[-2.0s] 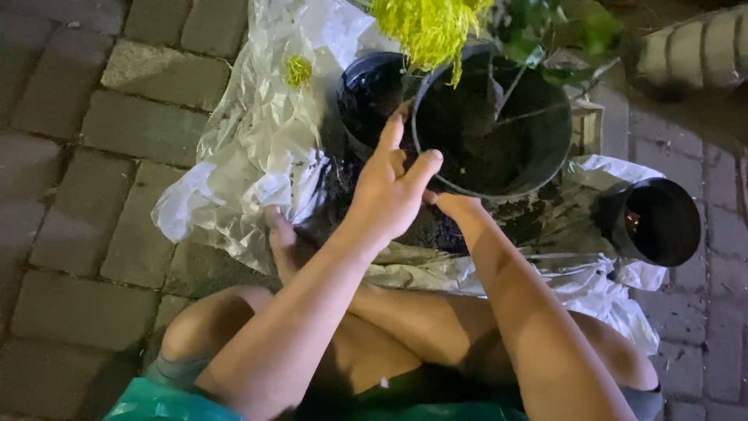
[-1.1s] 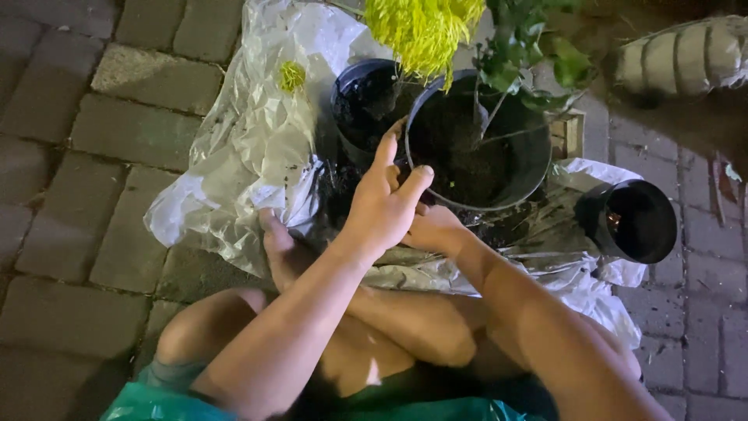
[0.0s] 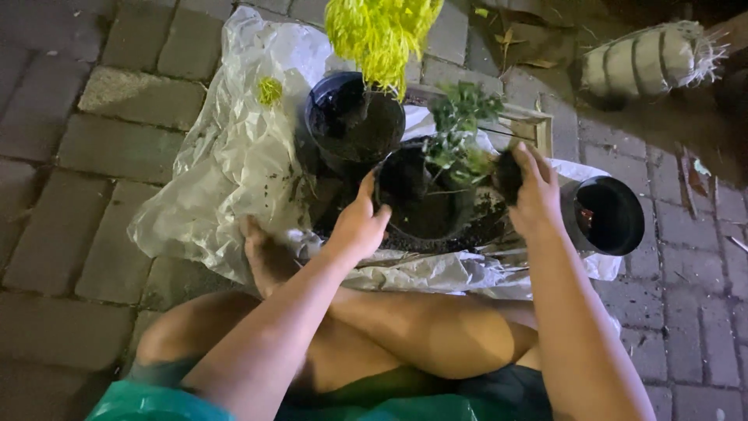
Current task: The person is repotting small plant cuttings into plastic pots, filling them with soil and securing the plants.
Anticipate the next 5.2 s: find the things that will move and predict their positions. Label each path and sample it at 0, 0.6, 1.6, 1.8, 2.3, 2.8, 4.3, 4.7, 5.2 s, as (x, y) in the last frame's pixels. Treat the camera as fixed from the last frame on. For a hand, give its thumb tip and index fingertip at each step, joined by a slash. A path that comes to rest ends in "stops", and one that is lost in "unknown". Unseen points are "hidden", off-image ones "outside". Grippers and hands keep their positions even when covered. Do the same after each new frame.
black plastic pot with green leafy plant: (425, 192) (427, 195) (429, 195) (429, 194) (428, 196) (429, 193) (423, 192) (434, 179) (433, 176)
right hand: (456, 194)/(446, 187) (438, 198)/(439, 180) (431, 214)/(434, 184) (420, 211)/(417, 172) (449, 222)/(450, 206) (421, 227)/(401, 197) (496, 204)/(497, 195) (411, 238)/(429, 219) (425, 242)/(426, 238)

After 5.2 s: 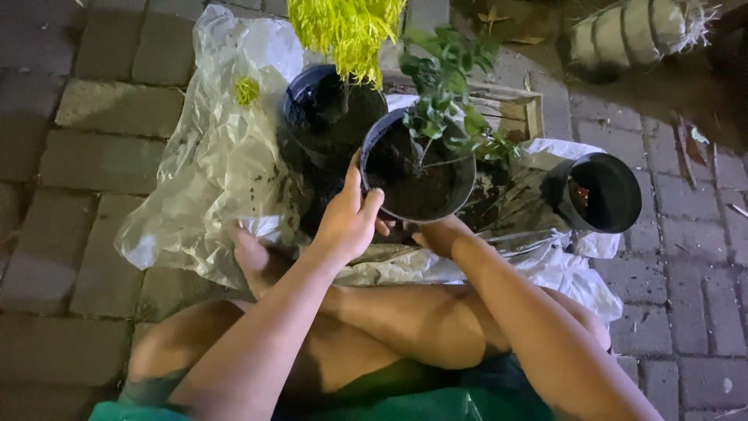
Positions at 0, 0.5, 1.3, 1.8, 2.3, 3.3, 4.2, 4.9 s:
black plastic pot with green leafy plant: (417, 166) (412, 184) (416, 188) (414, 188) (413, 190) (440, 154) (440, 162) (435, 161)
small yellow-green plant cutting: (247, 91) (247, 91) (247, 91) (247, 91) (247, 91) (247, 91) (230, 101) (265, 156)
left hand: (382, 194)/(361, 154) (371, 201)/(361, 169) (375, 203)/(361, 172) (374, 204)/(359, 172) (373, 205)/(360, 174) (396, 191)/(373, 151) (408, 187)/(388, 152) (398, 190)/(379, 150)
right hand: (419, 233)/(421, 228) (481, 168)/(488, 155) (427, 190)/(432, 187) (425, 189)/(434, 186) (424, 198)/(432, 190) (406, 209)/(404, 195) (409, 181)/(365, 159) (387, 218)/(379, 209)

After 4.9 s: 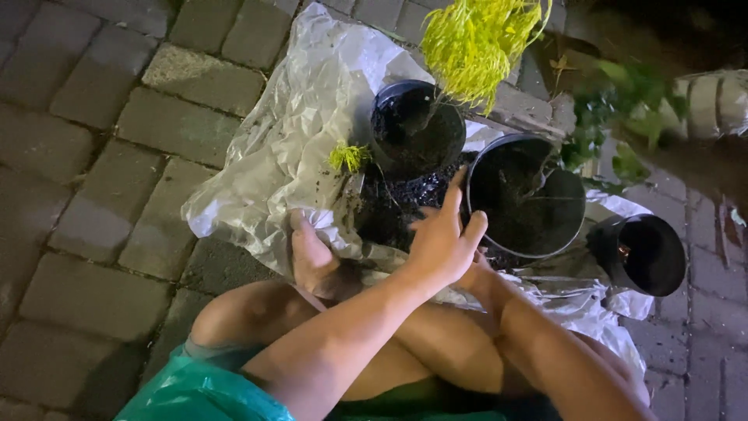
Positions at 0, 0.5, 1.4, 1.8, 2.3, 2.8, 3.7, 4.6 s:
black plastic pot with green leafy plant: (526, 196) (516, 173) (475, 208) (497, 196) (498, 196) (477, 209) stops
small yellow-green plant cutting: (348, 157) (385, 187) (562, 150) (567, 156) stops
left hand: (484, 218)/(465, 174) (470, 199)/(448, 148) (447, 225)/(429, 183) (466, 213)/(446, 170) (461, 217)/(447, 168) (441, 219)/(431, 181) (449, 229)/(437, 184) (442, 224)/(433, 182)
right hand: (445, 239)/(434, 227) (460, 252)/(467, 243) (540, 228)/(551, 221) (473, 249)/(472, 248) (434, 262)/(436, 246) (536, 223)/(543, 206) (485, 224)/(491, 223) (511, 229)/(528, 215)

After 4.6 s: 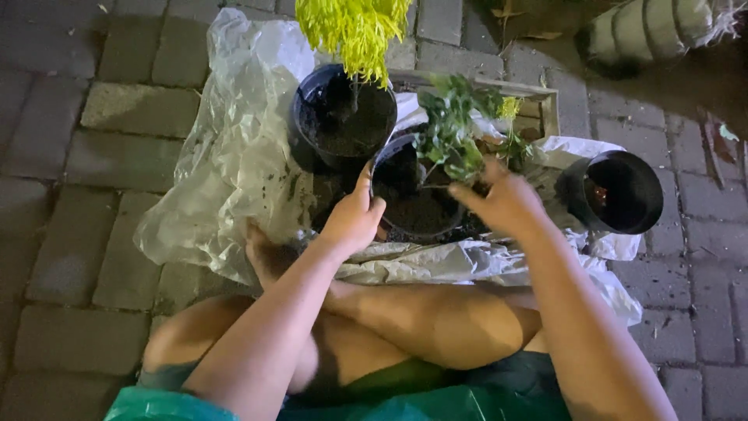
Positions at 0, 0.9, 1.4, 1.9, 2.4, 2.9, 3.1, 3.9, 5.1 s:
black plastic pot with green leafy plant: (418, 186) (449, 162) (439, 153) stops
left hand: (383, 203)/(371, 163) (383, 245)/(381, 221) (391, 246)/(389, 222) (368, 232)/(379, 210) (368, 240)/(378, 219) (319, 222)/(323, 227) (331, 228)/(332, 241) (367, 217)/(370, 216) (411, 215)/(398, 155)
right hand: (460, 195)/(478, 177) (493, 172)/(501, 169) (478, 168)/(479, 167) (440, 219)/(455, 203) (417, 239)/(415, 230) (356, 241)/(350, 232) (375, 245)/(378, 236) (429, 241)/(421, 242) (489, 150)/(504, 145)

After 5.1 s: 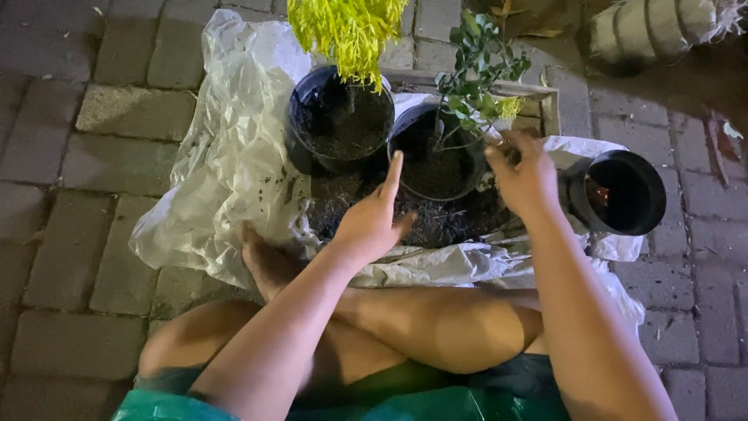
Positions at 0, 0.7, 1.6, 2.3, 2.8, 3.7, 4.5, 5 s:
black plastic pot with green leafy plant: (436, 154) (425, 194) (409, 200) stops
left hand: (410, 215)/(395, 155) (382, 198)/(370, 167) (409, 233)/(398, 208) (408, 226)/(394, 216) (412, 226)/(389, 222) (424, 233)/(397, 204) (406, 235)/(385, 215) (400, 246)/(390, 249)
right hand: (488, 149)/(502, 143) (470, 181)/(473, 190) (432, 219)/(431, 199) (428, 214)/(431, 202) (424, 210)/(428, 198) (429, 208)/(418, 182) (439, 214)/(441, 207) (432, 245)/(428, 244)

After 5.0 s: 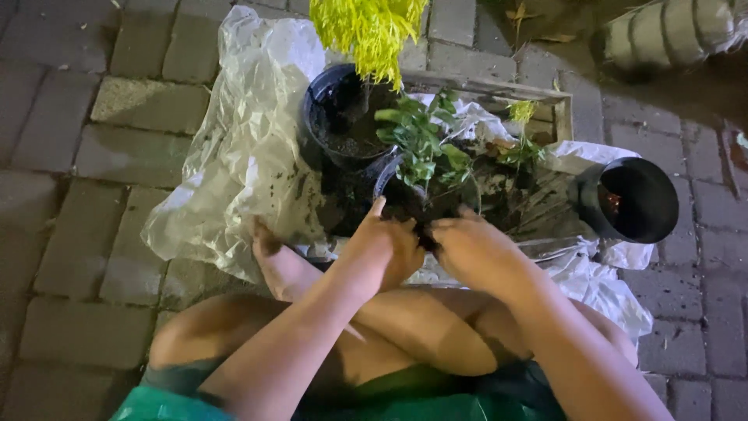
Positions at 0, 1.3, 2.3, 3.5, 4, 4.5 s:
left hand: (410, 249)/(399, 251) (389, 211)/(362, 184) (381, 207)/(363, 194) (386, 206)/(364, 191) stops
right hand: (443, 249)/(439, 247) (500, 196)/(499, 184) (517, 217)/(514, 214) (516, 258)/(521, 260) (508, 252)/(516, 252) (507, 201)/(501, 193)

